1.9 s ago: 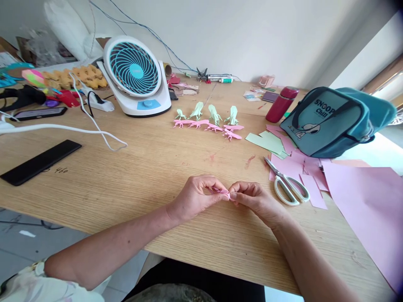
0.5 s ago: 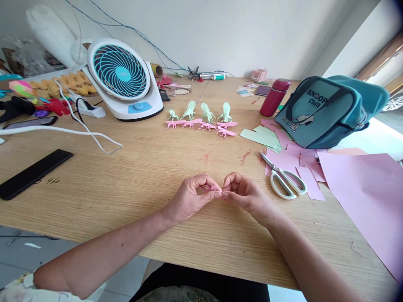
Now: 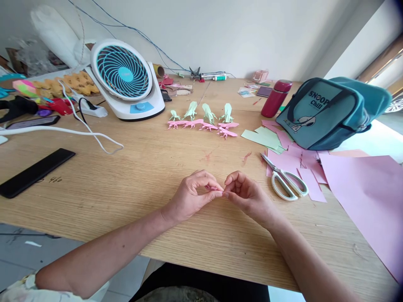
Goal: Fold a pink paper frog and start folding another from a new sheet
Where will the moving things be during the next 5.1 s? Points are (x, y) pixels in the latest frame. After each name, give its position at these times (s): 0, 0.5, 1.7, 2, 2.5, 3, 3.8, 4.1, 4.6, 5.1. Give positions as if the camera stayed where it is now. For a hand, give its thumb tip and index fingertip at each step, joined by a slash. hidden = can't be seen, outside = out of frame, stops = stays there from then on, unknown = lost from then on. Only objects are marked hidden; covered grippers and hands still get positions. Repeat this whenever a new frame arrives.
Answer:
left hand: (224, 194)/(223, 195) (222, 193)/(222, 195) (222, 193)/(225, 196) (221, 191)/(224, 194) (223, 190)/(221, 192) (224, 193)/(223, 194) (219, 189)/(216, 194) (216, 189)/(216, 195) stops
right hand: (222, 193)/(226, 187) (223, 192)/(226, 184) (224, 191)/(227, 198) (225, 190)/(226, 196) (228, 191)/(227, 193) (229, 191)/(225, 196) (228, 192)/(222, 193) (222, 194)/(221, 196) (226, 193)/(225, 201) (226, 189)/(228, 196)

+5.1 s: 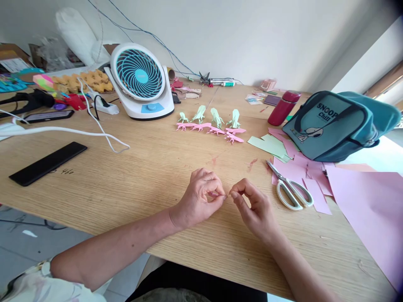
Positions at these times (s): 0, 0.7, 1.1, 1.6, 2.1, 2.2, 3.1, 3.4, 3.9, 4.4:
small pink folded paper frog: (224, 196) (227, 191) (226, 195) (227, 198) (226, 189) (228, 190) (224, 191) (224, 192) (227, 187) (234, 180)
left hand: (223, 193)/(221, 200) (229, 191)/(227, 194) (228, 190)/(226, 197) (228, 193)/(228, 199) (226, 190)/(226, 189) (225, 189)/(225, 191) (226, 190)/(224, 193) (223, 191)/(222, 195) (224, 188)/(222, 190) (225, 183)/(222, 180)
right hand: (234, 193)/(235, 200) (224, 196)/(225, 201) (223, 198)/(225, 204) (224, 200)/(225, 206) (227, 195)/(227, 198) (227, 194)/(227, 198) (234, 191)/(235, 198) (232, 192)/(232, 196) (226, 193)/(227, 194) (237, 184)/(235, 186)

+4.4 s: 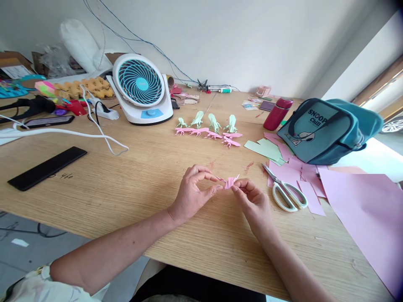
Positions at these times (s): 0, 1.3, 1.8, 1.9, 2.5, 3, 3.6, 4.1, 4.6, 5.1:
small pink folded paper frog: (230, 183) (223, 183) (219, 181) (220, 182) (221, 184) (219, 184) (216, 183) (220, 186) (224, 190) (223, 194)
left hand: (221, 186)/(219, 183) (224, 184)/(220, 191) (225, 181)/(219, 190) (226, 182)/(221, 192) (228, 186)/(224, 189) (227, 188)/(221, 193) (226, 186)/(221, 196) (226, 187)/(228, 199) (227, 193)/(218, 212) (223, 193)/(219, 193)
right hand: (233, 186)/(232, 188) (230, 188)/(228, 188) (225, 192)/(223, 191) (226, 192)/(224, 193) (226, 191)/(228, 189) (228, 193)/(228, 191) (227, 193)/(226, 192) (227, 196)/(221, 192) (232, 194)/(226, 193) (228, 197)/(225, 199)

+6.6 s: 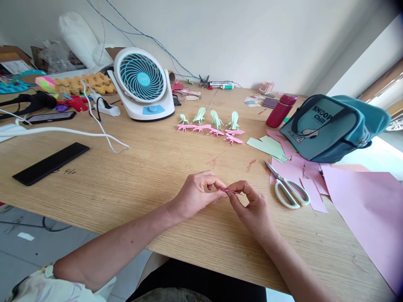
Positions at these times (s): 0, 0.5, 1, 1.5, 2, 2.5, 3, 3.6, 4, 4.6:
small pink folded paper frog: (227, 191) (227, 192) (223, 194) (225, 191) (229, 193) (229, 193) (227, 192) (229, 197) (228, 199) (227, 201)
left hand: (230, 194)/(226, 193) (229, 190)/(227, 192) (230, 186)/(225, 196) (233, 190)/(228, 192) (233, 192)/(228, 195) (231, 192)/(232, 191) (227, 193)/(230, 192) (230, 197)/(234, 199) (231, 199)/(232, 202) (232, 200)/(232, 203)
right hand: (230, 193)/(228, 196) (231, 190)/(230, 195) (230, 191)/(228, 189) (233, 190)/(230, 192) (234, 191)/(233, 195) (232, 191)/(234, 194) (234, 193)/(228, 196) (231, 196)/(232, 203) stops

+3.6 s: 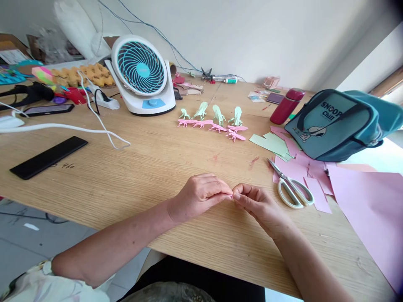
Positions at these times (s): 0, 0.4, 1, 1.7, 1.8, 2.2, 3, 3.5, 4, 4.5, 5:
right hand: (233, 195)/(234, 202) (233, 196)/(233, 202) (231, 198)/(232, 204) (229, 197)/(231, 204) (229, 196)/(232, 201) (232, 197)/(239, 191) (232, 195)/(233, 204) stops

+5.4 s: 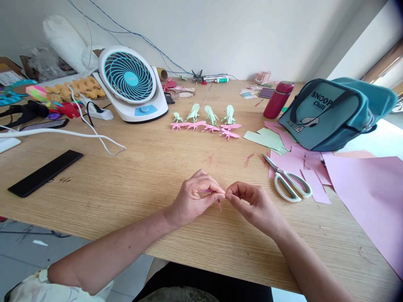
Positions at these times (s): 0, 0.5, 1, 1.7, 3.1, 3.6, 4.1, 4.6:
right hand: (225, 195)/(227, 204) (225, 195)/(227, 203) (225, 194)/(226, 201) (226, 194)/(228, 202) (232, 197)/(225, 198) (232, 197)/(224, 198) (232, 196)/(225, 198) (234, 199)/(225, 201)

